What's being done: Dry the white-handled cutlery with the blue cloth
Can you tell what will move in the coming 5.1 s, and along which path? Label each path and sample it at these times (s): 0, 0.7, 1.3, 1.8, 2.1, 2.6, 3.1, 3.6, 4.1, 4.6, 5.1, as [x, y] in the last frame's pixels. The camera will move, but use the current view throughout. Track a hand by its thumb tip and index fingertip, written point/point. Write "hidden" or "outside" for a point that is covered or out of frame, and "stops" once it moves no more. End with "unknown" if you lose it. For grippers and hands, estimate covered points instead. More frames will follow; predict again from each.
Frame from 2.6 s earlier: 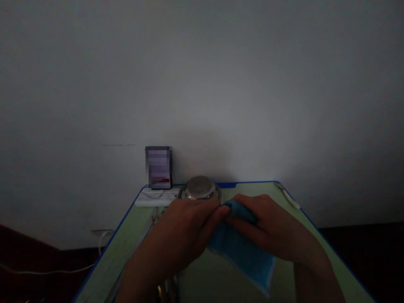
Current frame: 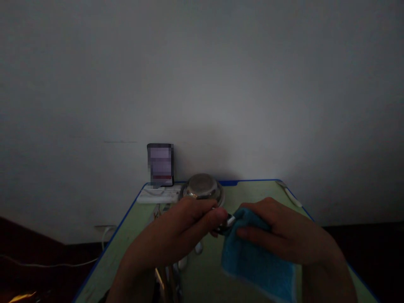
blue cloth: [256, 258] [257, 238] [212, 213] [186, 195] [188, 189] [187, 189] [187, 187] [193, 188] [240, 219] [246, 236] [248, 232]
white-handled fork: [230, 221] [232, 206] [202, 182] [178, 170] [183, 167] [180, 168] [181, 166] [185, 166] [227, 186] [233, 195] [229, 201]
left hand: [225, 214]/[217, 234] [206, 202]/[200, 221] [183, 173]/[189, 167] [161, 165]/[159, 153] [173, 173]/[165, 152] [161, 166]/[164, 154] [160, 163]/[162, 151] [169, 165]/[176, 156] [214, 186]/[215, 171] [215, 195]/[220, 189] [229, 204]/[223, 211]
right hand: [235, 235]/[236, 237] [241, 217]/[243, 215] [206, 198]/[212, 181] [181, 181]/[187, 177] [185, 175]/[190, 165] [183, 176]/[188, 168] [182, 174]/[190, 168] [186, 175]/[193, 176] [228, 197]/[232, 197] [235, 212]/[243, 215] [235, 208]/[234, 207]

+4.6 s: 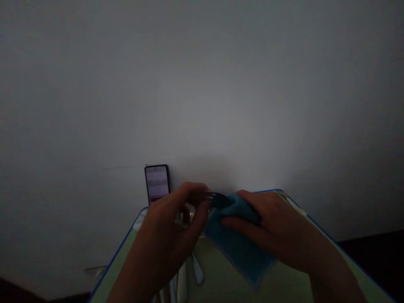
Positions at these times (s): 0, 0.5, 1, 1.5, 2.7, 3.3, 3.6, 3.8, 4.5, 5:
blue cloth: [240, 242] [240, 236] [246, 255] [255, 259] [246, 258] [248, 246] [247, 248] [245, 249] [237, 237] [235, 239]
white-handled fork: [223, 201] [221, 208] [218, 214] [218, 221] [224, 212] [225, 209] [225, 211] [225, 212] [200, 192] [196, 192]
left hand: [207, 203]/[211, 197] [218, 209]/[214, 217] [197, 201]/[197, 219] [200, 218]/[193, 244] [222, 211]/[217, 232] [203, 199]/[206, 227] [205, 203]/[205, 236] [210, 205]/[212, 232] [188, 181]/[192, 190] [202, 193]/[207, 194]
right hand: [227, 218]/[236, 222] [226, 213]/[226, 213] [226, 236]/[226, 226] [230, 239]/[238, 229] [222, 235]/[228, 230] [226, 228]/[235, 216] [225, 233]/[231, 221] [224, 234]/[233, 223] [225, 220]/[234, 218] [224, 218]/[234, 220]

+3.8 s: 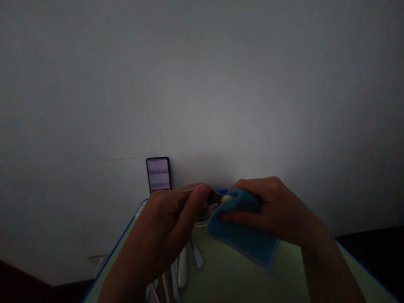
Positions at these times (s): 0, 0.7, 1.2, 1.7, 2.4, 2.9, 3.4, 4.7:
blue cloth: [243, 233] [236, 223] [234, 224] [242, 179] [237, 190] [237, 192] [237, 193] [237, 197]
white-handled fork: [225, 199] [201, 181] [197, 180] [215, 226] [216, 218] [210, 199] [208, 197] [210, 200]
left hand: [211, 191]/[212, 217] [189, 170]/[193, 178] [203, 181]/[208, 182] [217, 227]/[216, 232] [221, 226]/[221, 230] [213, 199]/[211, 206] [215, 197]/[214, 192] [220, 208]/[220, 190]
right hand: [224, 219]/[232, 210] [225, 206]/[234, 206] [223, 204]/[233, 207] [247, 165]/[245, 173] [239, 172]/[244, 187] [241, 172]/[240, 187] [239, 173]/[227, 176] [237, 176]/[231, 186]

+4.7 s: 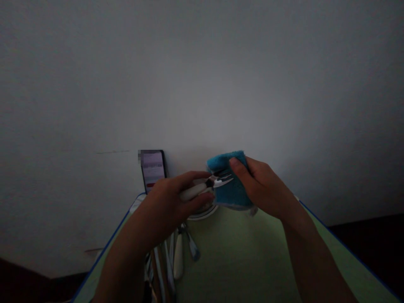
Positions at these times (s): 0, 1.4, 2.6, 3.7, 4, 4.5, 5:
blue cloth: [230, 183] [229, 184] [254, 151] [223, 171] [241, 146] [216, 152] [221, 163]
white-handled fork: [202, 187] [202, 187] [199, 182] [190, 175] [197, 171] [198, 172] [203, 181]
left hand: [213, 194]/[213, 177] [210, 193]/[213, 179] [203, 186]/[204, 182] [195, 180]/[193, 179] [204, 175]/[199, 176] [205, 175]/[200, 180] [208, 185]/[205, 193]
right hand: [230, 160]/[224, 173] [227, 163]/[228, 178] [276, 135]/[263, 153] [234, 157]/[226, 163] [253, 145]/[251, 122] [226, 156]/[223, 146] [220, 165]/[239, 150]

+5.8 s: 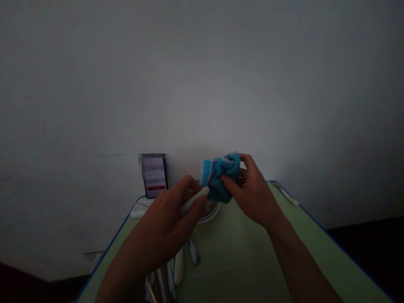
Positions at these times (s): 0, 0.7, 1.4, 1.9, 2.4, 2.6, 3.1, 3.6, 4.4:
blue cloth: [220, 176] [219, 187] [232, 176] [214, 190] [222, 182] [238, 179] [218, 200] [226, 219] [231, 175]
white-handled fork: [203, 193] [199, 200] [192, 189] [195, 177] [186, 182] [190, 191] [195, 200] [200, 205] [190, 196]
left hand: [209, 196]/[204, 204] [204, 205]/[203, 209] [196, 192]/[198, 198] [203, 189]/[200, 189] [191, 184]/[190, 187] [195, 191]/[193, 195] [203, 199]/[203, 204] [206, 209]/[207, 208] [193, 198]/[187, 205]
right hand: [222, 177]/[228, 161] [222, 189]/[225, 169] [236, 181]/[240, 158] [219, 200]/[222, 170] [236, 177]/[234, 184] [241, 167]/[243, 179] [221, 184]/[209, 189] [215, 199]/[223, 204] [241, 162]/[230, 161]

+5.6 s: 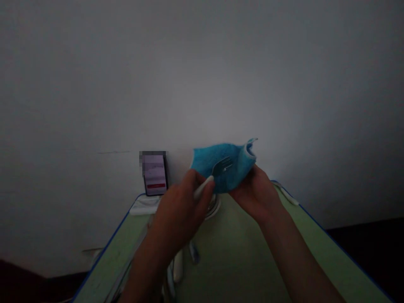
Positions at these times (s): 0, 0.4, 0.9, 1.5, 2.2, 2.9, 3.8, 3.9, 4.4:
blue cloth: [225, 165] [219, 164] [235, 162] [226, 163] [232, 166] [227, 166] [224, 167] [224, 167] [220, 169]
white-handled fork: [209, 181] [215, 181] [227, 182] [222, 183] [219, 186] [221, 188] [218, 188] [217, 186] [214, 187]
left hand: [213, 183]/[206, 188] [221, 185]/[214, 191] [220, 212]/[215, 214] [213, 213]/[213, 204] [196, 217]/[207, 191] [203, 225]/[218, 189] [201, 224]/[219, 193] [201, 223]/[218, 190] [200, 224]/[215, 192]
right hand: [242, 153]/[225, 154] [224, 166]/[220, 164] [240, 153]/[233, 164] [229, 164]/[226, 161] [235, 159]/[229, 164] [232, 162]/[227, 167] [227, 166]/[225, 164] [229, 163]/[227, 159] [228, 167]/[223, 168]

